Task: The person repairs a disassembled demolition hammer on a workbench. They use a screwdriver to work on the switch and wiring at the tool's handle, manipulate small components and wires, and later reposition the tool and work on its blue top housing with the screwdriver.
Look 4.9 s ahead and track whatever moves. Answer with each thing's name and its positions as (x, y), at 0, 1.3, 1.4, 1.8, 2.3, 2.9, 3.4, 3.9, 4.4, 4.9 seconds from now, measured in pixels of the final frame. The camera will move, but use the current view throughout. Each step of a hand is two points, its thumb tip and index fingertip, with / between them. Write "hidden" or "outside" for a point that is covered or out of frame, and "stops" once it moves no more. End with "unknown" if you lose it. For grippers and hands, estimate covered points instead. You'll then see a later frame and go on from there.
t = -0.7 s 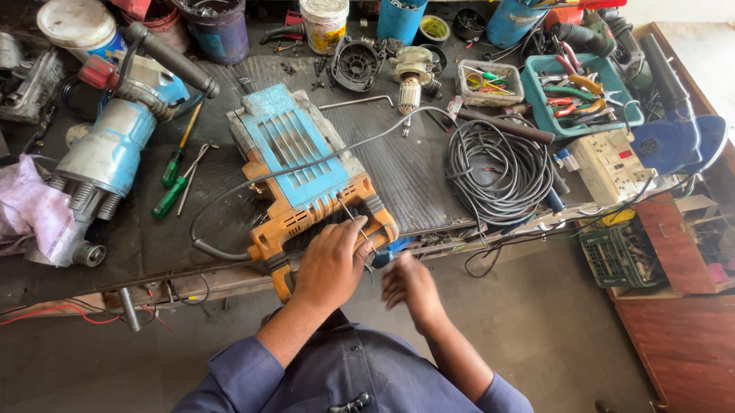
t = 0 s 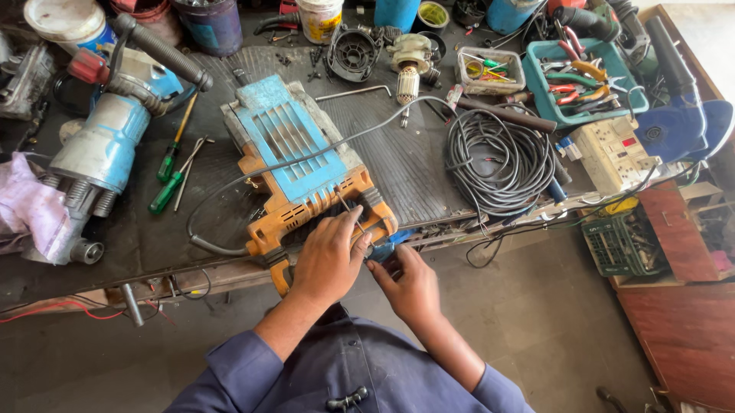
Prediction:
left hand: (369, 236)/(357, 207) (367, 233)/(352, 202) (366, 233)/(353, 201) (363, 232)/(352, 202) (358, 227)/(360, 205) (358, 221)/(359, 213) (371, 215)/(359, 222) (365, 211)/(360, 218) (357, 213)/(362, 212) (353, 211)/(363, 212)
right hand: (383, 249)/(376, 265) (402, 245)/(377, 275) (406, 241)/(378, 273) (371, 263)/(388, 265) (379, 260)/(389, 258) (381, 270)/(381, 241) (379, 276)/(387, 247) (406, 239)/(380, 276) (385, 255)/(383, 276) (372, 269)/(389, 282)

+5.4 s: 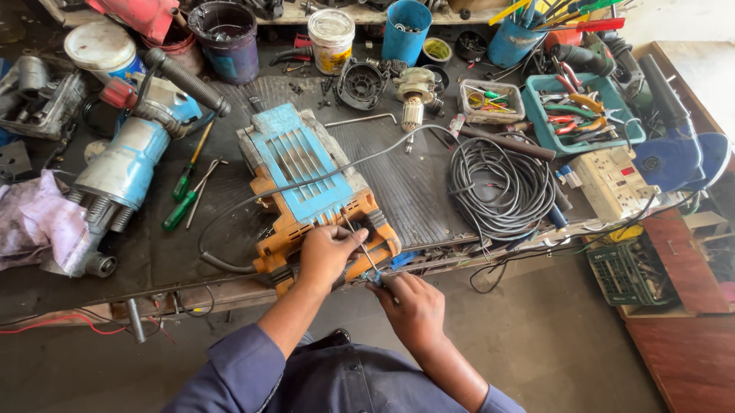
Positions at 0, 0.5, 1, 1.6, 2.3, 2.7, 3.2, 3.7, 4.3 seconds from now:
blue T-handle screwdriver: (370, 260) (370, 259) (368, 264) (421, 280) (420, 310) (356, 286) (345, 267) (342, 271) (339, 267)
left hand: (366, 232)/(361, 242) (357, 231)/(368, 231) (337, 219)/(341, 212) (344, 181)/(343, 184) unknown
right hand: (372, 289)/(392, 295) (409, 263)/(369, 281) (372, 286)/(379, 263) (431, 295)/(427, 283) (418, 325)/(417, 311) (371, 301)/(367, 294) (360, 284)/(353, 285) (364, 280)/(348, 288) (358, 277)/(351, 301)

